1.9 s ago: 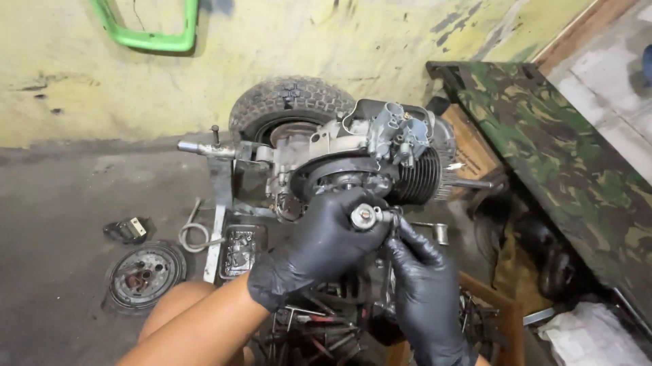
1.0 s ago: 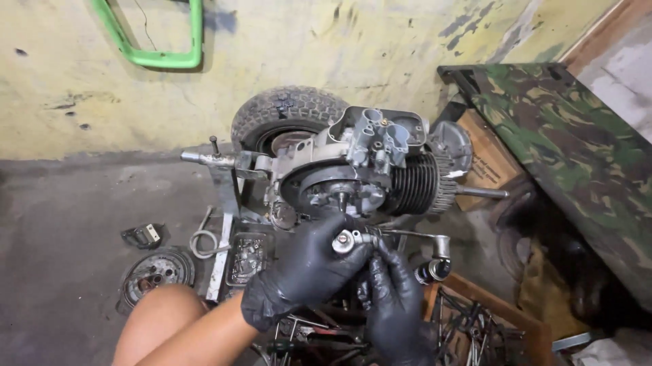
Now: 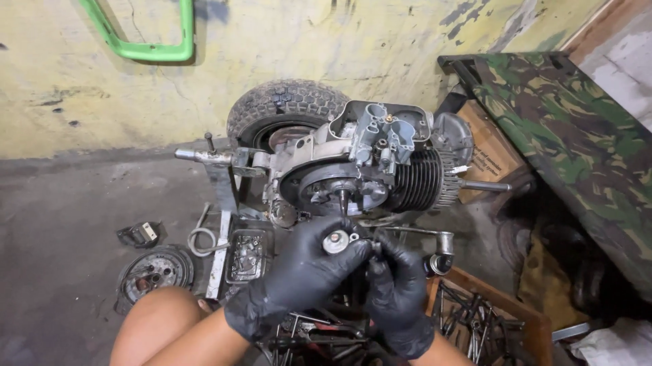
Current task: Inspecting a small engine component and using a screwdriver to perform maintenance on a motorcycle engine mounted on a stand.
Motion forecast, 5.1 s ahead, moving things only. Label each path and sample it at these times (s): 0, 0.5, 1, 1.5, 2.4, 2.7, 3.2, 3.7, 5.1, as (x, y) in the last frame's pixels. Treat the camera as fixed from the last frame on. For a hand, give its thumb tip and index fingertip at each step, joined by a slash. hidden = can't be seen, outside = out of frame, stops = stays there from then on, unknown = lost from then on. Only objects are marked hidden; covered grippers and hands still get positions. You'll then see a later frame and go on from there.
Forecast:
small silver carburetor cover with fuel fitting: (339, 241) (345, 243) (345, 241) (354, 237) (354, 234) (352, 232) (354, 231) (352, 230) (356, 248)
left hand: (367, 243)/(367, 240) (366, 250)/(368, 232) (370, 245)/(374, 230) (372, 242)/(369, 222) (379, 236)/(376, 230) (378, 231)/(378, 222) (379, 234)/(384, 207) (377, 238)/(384, 222) (378, 256)/(380, 239)
right hand: (378, 262)/(383, 239) (379, 257)/(391, 241) (375, 257)/(382, 235) (375, 251)/(375, 226) (383, 250)/(377, 235) (381, 246)/(377, 230) (385, 248)/(386, 225) (378, 249)/(380, 227) (379, 273)/(385, 240)

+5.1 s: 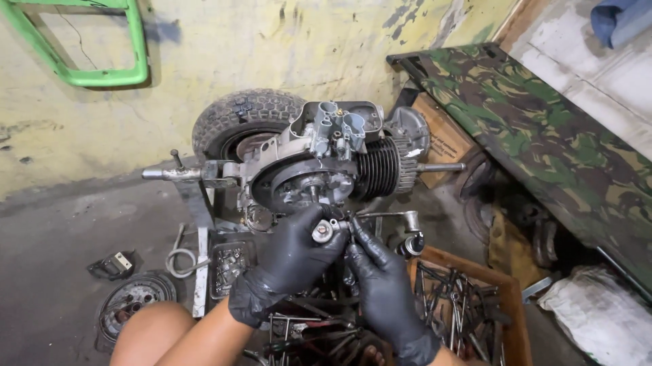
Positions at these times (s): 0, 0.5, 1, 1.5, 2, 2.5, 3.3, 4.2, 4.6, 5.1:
small dark wrench: hidden hidden hidden (364, 252) (362, 260) (366, 274) (352, 266) (348, 266) (347, 269) (344, 270)
left hand: (346, 232)/(346, 217) (348, 237)/(350, 223) (354, 230)/(358, 207) (343, 232)/(339, 219) (352, 238)/(350, 203) (350, 240)/(353, 216) (352, 238)/(354, 209) (350, 238)/(353, 213) (342, 236)/(343, 216) (346, 239)/(349, 216)
right hand: (350, 249)/(352, 220) (349, 249)/(345, 236) (355, 245)/(356, 228) (370, 235)/(367, 217) (360, 237)/(362, 226) (360, 244)/(359, 227) (355, 246)/(351, 229) (352, 245)/(347, 230) (344, 246)/(340, 221) (346, 249)/(341, 231)

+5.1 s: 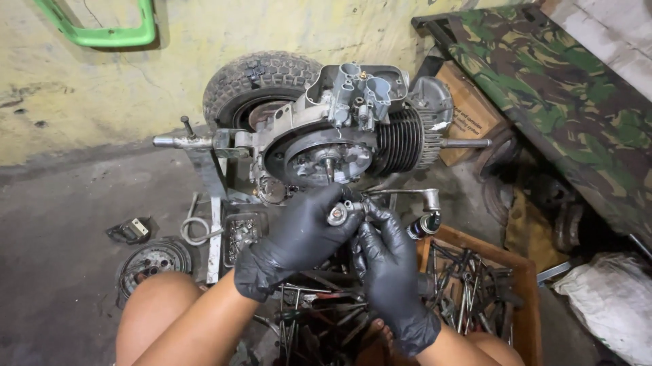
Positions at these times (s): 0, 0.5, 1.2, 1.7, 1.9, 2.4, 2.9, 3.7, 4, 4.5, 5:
small silver carburetor cover with fuel fitting: (342, 212) (344, 214) (346, 218) (342, 214) (342, 215) (341, 214) (339, 212) (338, 213) (343, 216) (407, 236) (534, 275)
small dark wrench: (361, 247) (363, 247) (362, 247) (362, 248) (361, 248) (360, 247) (356, 247) (357, 248) (365, 251) (426, 267) hidden
left hand: (364, 215)/(368, 190) (359, 220)/(359, 185) (367, 221)/(372, 179) (360, 219)/(367, 186) (361, 222)/(372, 177) (359, 217)/(361, 200) (357, 218)/(359, 199) (359, 218)/(366, 198) (367, 224)/(376, 179) (431, 240)/(433, 227) (555, 281)/(558, 269)
right hand: (363, 225)/(358, 205) (370, 223)/(362, 207) (369, 228)/(361, 215) (366, 223)/(356, 207) (365, 226)/(358, 210) (365, 225)/(359, 205) (363, 226)/(356, 203) (362, 227)/(357, 211) (368, 231)/(367, 208) (432, 250)/(433, 224) (551, 280)/(557, 266)

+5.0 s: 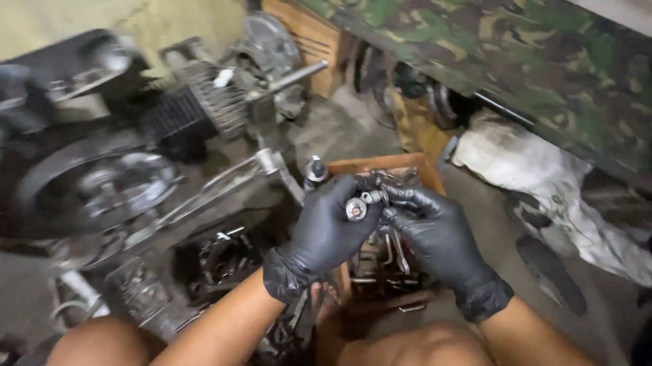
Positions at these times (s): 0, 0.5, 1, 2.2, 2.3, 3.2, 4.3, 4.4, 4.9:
small silver carburetor cover with fuel fitting: (362, 205) (413, 197) (416, 182) (405, 190) (402, 193) (367, 176) (26, 272) (15, 280) (68, 267)
left hand: (378, 203)/(376, 188) (433, 196)/(431, 187) (429, 185)/(429, 179) (415, 187)/(415, 183) (415, 197)/(414, 188) (380, 173)/(380, 163) (29, 272)/(24, 241) (10, 286)/outside (93, 270)/(55, 244)
right hand: (380, 201)/(383, 181) (428, 208)/(430, 202) (430, 191)/(431, 185) (394, 222)/(394, 222) (396, 221)/(395, 222) (380, 207)/(378, 193) (80, 267)/(75, 223) (81, 270)/(79, 230) (102, 264)/(89, 234)

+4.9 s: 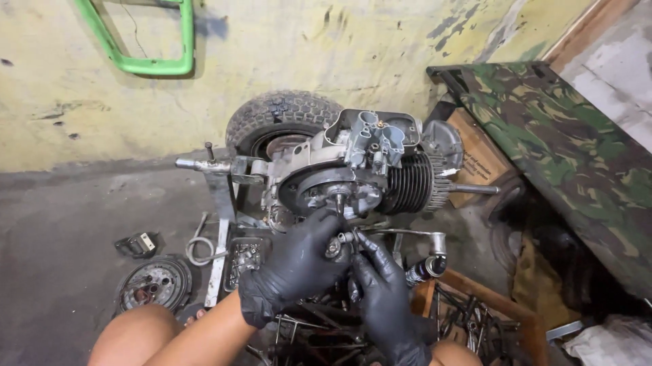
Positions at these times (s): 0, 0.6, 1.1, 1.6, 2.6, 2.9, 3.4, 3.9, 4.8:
small silver carburetor cover with fuel fitting: (337, 244) (343, 247) (346, 251) (339, 237) (338, 244) (337, 256) (341, 246) (343, 246) (341, 257)
small dark wrench: (354, 274) (356, 278) hidden hidden hidden hidden (368, 265) (366, 282) (363, 289)
left hand: (349, 256)/(347, 228) (360, 252)/(357, 238) (361, 251)/(359, 246) (354, 250)/(367, 237) (352, 256)/(364, 239) (345, 275)/(359, 258) (353, 257)/(366, 235) (351, 256)/(356, 234) (343, 274)/(369, 251)
right hand: (357, 256)/(353, 231) (361, 258)/(354, 239) (365, 262)/(357, 255) (365, 258)/(361, 247) (362, 261)/(364, 252) (364, 263)/(361, 254) (371, 253)/(373, 238) (361, 257)/(358, 240) (377, 261)/(369, 252)

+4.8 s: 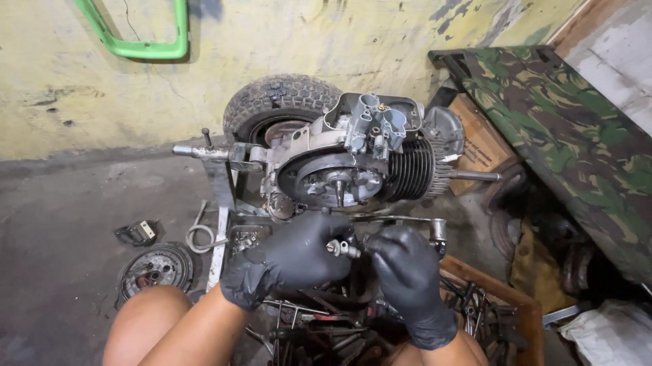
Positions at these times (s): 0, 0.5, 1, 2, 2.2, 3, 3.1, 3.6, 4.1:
small silver carburetor cover with fuel fitting: (341, 248) (340, 238) (347, 243) (346, 234) (348, 237) stops
left hand: (343, 266)/(370, 242) (345, 250)/(358, 221) (349, 251)/(361, 230) (364, 247)/(369, 224) (366, 251)/(365, 215) (362, 250)/(371, 223) (362, 247)/(372, 220) (367, 249)/(375, 230) (362, 254)/(368, 209)
right hand: (377, 252)/(369, 243) (358, 252)/(351, 232) (362, 252)/(357, 235) (375, 251)/(377, 239) (382, 240)/(375, 241) (377, 243)/(371, 238) (374, 242)/(368, 242) (373, 243)/(369, 238) (371, 243)/(368, 237)

